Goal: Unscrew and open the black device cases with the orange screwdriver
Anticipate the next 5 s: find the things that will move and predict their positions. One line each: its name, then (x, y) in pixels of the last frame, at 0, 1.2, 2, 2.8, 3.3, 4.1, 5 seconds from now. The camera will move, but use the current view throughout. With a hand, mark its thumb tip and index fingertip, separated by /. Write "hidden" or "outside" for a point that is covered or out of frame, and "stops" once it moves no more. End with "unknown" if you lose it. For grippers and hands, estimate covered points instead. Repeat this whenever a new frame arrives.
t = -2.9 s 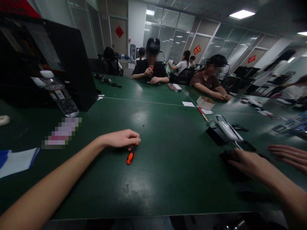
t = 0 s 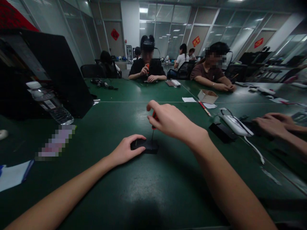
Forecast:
orange and black screwdriver: (153, 127) (147, 129) hidden (147, 135) (146, 134) (154, 140) (182, 137)
right hand: (150, 118)/(149, 112) (140, 128)/(140, 127) (144, 135)/(145, 138) (143, 136)/(137, 131) (147, 136)/(136, 133) (152, 140)/(144, 139) (183, 130)/(181, 131)

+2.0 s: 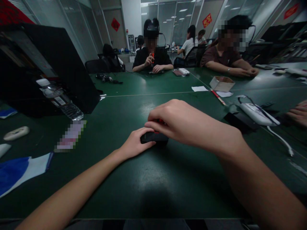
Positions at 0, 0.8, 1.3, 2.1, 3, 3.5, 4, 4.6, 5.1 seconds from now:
orange and black screwdriver: hidden (156, 125) (157, 124) (165, 130) (195, 127) (190, 130) (183, 133) (174, 136) (169, 131)
left hand: (156, 142)/(155, 133) (156, 140)/(155, 133) (155, 140)/(155, 132) (153, 141)/(154, 133) (158, 142)/(155, 136) (158, 143)/(155, 135) (157, 143)/(155, 135) (151, 145)/(153, 133) (148, 141)/(149, 132)
right hand: (153, 125)/(154, 128) (152, 126)/(145, 122) (157, 127)/(145, 124) (163, 130)/(153, 130) (196, 120)/(193, 121) (191, 122)/(188, 124) (181, 126)/(185, 135) (170, 138)/(172, 136) (169, 134)/(168, 132)

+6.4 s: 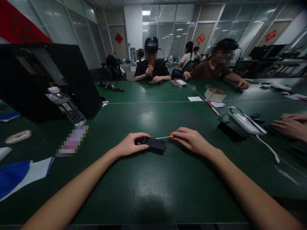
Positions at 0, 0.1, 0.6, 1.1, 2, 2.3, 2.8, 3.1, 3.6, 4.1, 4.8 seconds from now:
orange and black screwdriver: (173, 136) (171, 137) (166, 137) (164, 138) (169, 149) stops
flat black case cover: (154, 143) (155, 142) (154, 141) (154, 141) (156, 142) (156, 141) (157, 141) (156, 137) stops
left hand: (149, 146)/(151, 138) (149, 146)/(151, 138) (149, 145)/(150, 137) (149, 146)/(150, 137) (150, 147)/(151, 139) (150, 146)/(152, 138) (149, 145)/(151, 138) (147, 137)/(149, 137) (145, 135)/(147, 135) (145, 136)/(148, 135) (152, 150)/(153, 137)
right hand: (175, 138)/(169, 136) (174, 139)/(168, 136) (167, 141)/(163, 138) (166, 142)/(160, 139) (161, 151)/(160, 141) (162, 148)/(160, 139) (164, 148)/(159, 138) (167, 139)/(163, 140) (166, 138)/(163, 138) (165, 140)/(163, 140) (165, 140)/(166, 144)

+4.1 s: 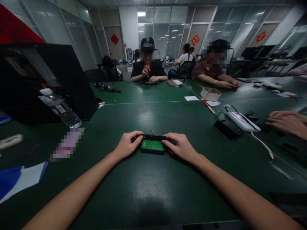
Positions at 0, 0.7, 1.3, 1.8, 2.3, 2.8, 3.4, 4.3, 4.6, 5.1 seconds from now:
left hand: (143, 137)/(145, 136) (150, 152)/(151, 138) (151, 154)/(152, 138) (151, 155)/(151, 142) (151, 155)/(151, 144) (151, 155)/(150, 144) (151, 156)/(150, 145) (152, 155)/(151, 145) (151, 155)/(150, 145) (151, 157)/(153, 140)
right hand: (162, 141)/(161, 141) (163, 141)/(163, 145) (162, 140)/(164, 146) (162, 141)/(164, 147) (162, 142)/(163, 146) (162, 142)/(164, 147) (162, 142)/(165, 147) (163, 143)/(160, 144) (163, 142)/(164, 147) (162, 142)/(165, 148)

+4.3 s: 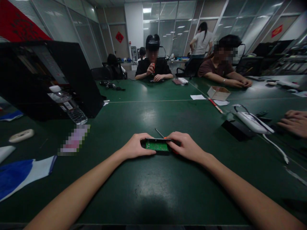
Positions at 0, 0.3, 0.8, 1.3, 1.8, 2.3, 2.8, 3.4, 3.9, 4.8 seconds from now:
black device case with green circuit board: (157, 148) (157, 148) (157, 148) (157, 149) (154, 153) (256, 154) (257, 161) stops
flat black case cover: (158, 140) (157, 139) (157, 138) (156, 140) (144, 126) (147, 132) (155, 143) (237, 147) (269, 158) (262, 158)
left hand: (156, 154)/(155, 143) (156, 153)/(154, 143) (155, 155)/(157, 139) (153, 142)/(155, 142) (142, 125)/(143, 128) (144, 127)/(146, 133) (150, 137)/(153, 144) (155, 148)/(159, 148) (155, 146)/(157, 149) (155, 146)/(156, 151)
right hand: (168, 142)/(164, 143) (168, 141)/(169, 145) (167, 141)/(169, 146) (167, 143)/(168, 146) (155, 161)/(149, 146) (246, 155)/(252, 145) (188, 147)/(185, 144) (231, 147)/(222, 136) (264, 161)/(261, 150) (262, 159)/(255, 152)

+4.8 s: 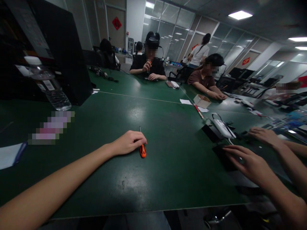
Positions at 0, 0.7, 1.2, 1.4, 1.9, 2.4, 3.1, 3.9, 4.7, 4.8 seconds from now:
orange and black screwdriver: (142, 148) (142, 148) (142, 148) (142, 148) (142, 148) (142, 142) (138, 123) (140, 124) (141, 127) (140, 123)
black device case: (211, 134) (211, 134) (211, 134) (211, 134) (211, 134) (201, 129) (152, 145) (152, 146) (149, 151) (149, 149)
left hand: (146, 141)/(146, 146) (146, 141)/(146, 147) (146, 141)/(146, 147) (145, 141)/(147, 146) (138, 141)/(148, 142) (136, 139)/(141, 139) (139, 137)/(137, 120) (140, 142)/(140, 123) (137, 136)/(140, 127) (135, 132)/(138, 126)
right hand: (227, 157)/(223, 152) (220, 141)/(222, 145) (218, 141)/(219, 145) (217, 142)/(219, 146) (220, 138)/(222, 145) (200, 131)/(203, 130) (155, 152)/(154, 144) (154, 153)/(151, 139) (150, 157)/(149, 141) (154, 150)/(153, 132)

